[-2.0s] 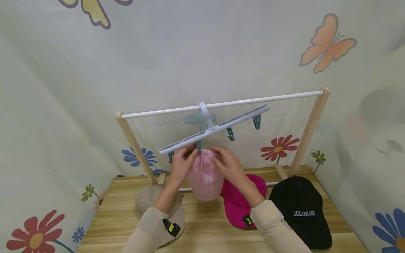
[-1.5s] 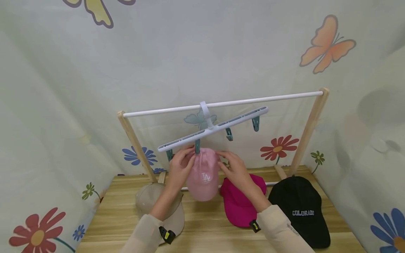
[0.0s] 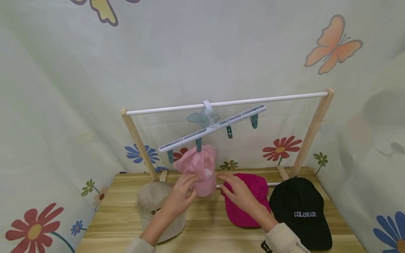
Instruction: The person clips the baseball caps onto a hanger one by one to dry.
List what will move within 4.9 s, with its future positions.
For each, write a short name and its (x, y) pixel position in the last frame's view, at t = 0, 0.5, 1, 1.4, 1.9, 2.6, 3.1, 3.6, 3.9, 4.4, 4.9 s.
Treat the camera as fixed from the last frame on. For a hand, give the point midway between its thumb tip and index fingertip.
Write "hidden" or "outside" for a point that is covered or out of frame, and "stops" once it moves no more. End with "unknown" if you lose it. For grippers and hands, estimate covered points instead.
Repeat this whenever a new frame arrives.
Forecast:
left hand: (201, 182) (204, 192) (207, 196) (208, 196) (212, 196) (215, 195) (217, 194) (220, 193) (222, 192) (225, 191) (230, 190)

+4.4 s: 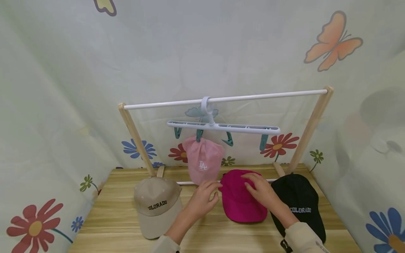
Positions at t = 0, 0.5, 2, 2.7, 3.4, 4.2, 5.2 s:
left hand: (223, 187) (227, 186) (232, 183) (235, 180) (234, 180) (233, 177) (235, 173)
right hand: (245, 178) (246, 177) (250, 175) (248, 174) (250, 172) stops

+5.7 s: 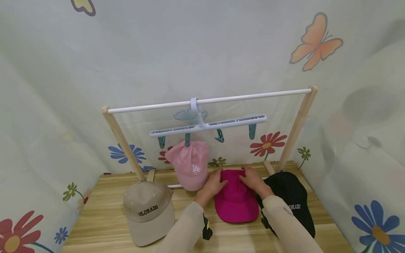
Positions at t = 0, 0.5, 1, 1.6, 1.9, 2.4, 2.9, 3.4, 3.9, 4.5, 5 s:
magenta baseball cap: (235, 195) (236, 196) (235, 198) (234, 203) (235, 203) (235, 208) (233, 210) (232, 211) stops
left hand: (227, 173) (227, 173) (227, 173) (227, 173) (227, 173) (232, 175) (230, 178) (228, 181) (227, 182) stops
right hand: (243, 170) (244, 170) (242, 170) (243, 173) (242, 175) (241, 177) (240, 180) (239, 181) (239, 182) stops

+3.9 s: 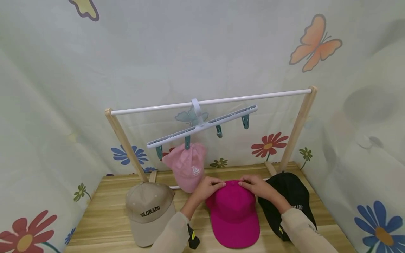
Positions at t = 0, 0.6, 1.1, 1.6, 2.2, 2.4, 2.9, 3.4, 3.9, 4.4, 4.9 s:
magenta baseball cap: (234, 212) (233, 213) (232, 214) (231, 216) (230, 213) (230, 211) (229, 208) (228, 203) (227, 200) (227, 197) (225, 196)
left hand: (228, 183) (227, 184) (226, 185) (226, 185) (225, 183) (225, 182) (225, 181) (225, 178) (223, 176) (223, 173) (222, 172)
right hand: (240, 182) (238, 183) (238, 184) (237, 186) (236, 184) (236, 183) (237, 181) (236, 178) (236, 175) (236, 172) (235, 171)

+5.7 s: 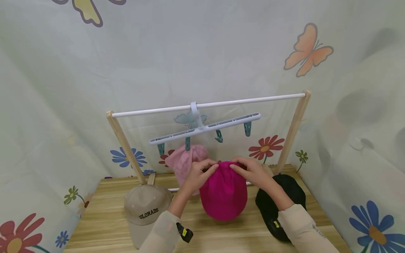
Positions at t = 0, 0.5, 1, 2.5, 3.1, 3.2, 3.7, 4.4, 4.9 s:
magenta baseball cap: (223, 190) (223, 187) (224, 183) (225, 180) stops
left hand: (220, 165) (221, 162) (220, 158) (216, 137) (219, 130) (219, 130) (224, 132) (225, 136) (223, 137)
right hand: (232, 166) (230, 164) (229, 160) (230, 158) (230, 158) (230, 158) (229, 156) stops

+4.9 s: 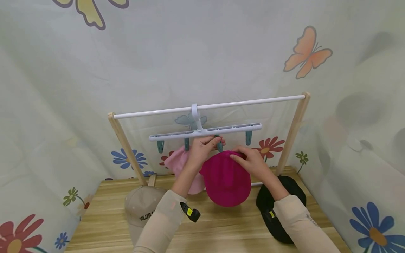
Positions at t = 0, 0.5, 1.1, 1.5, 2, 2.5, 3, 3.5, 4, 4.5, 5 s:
magenta baseball cap: (227, 179) (227, 178) (224, 175) (222, 176) (222, 175) (222, 176) (222, 174) (221, 174) (219, 173) stops
left hand: (224, 138) (223, 138) (223, 139) (223, 140) (222, 141) (223, 140) (223, 141) (222, 141) (219, 141) (217, 145) (208, 153)
right hand: (232, 155) (232, 154) (232, 150) (231, 149) (231, 149) (230, 149) (231, 150) (232, 150) (236, 153) (239, 156) (244, 162)

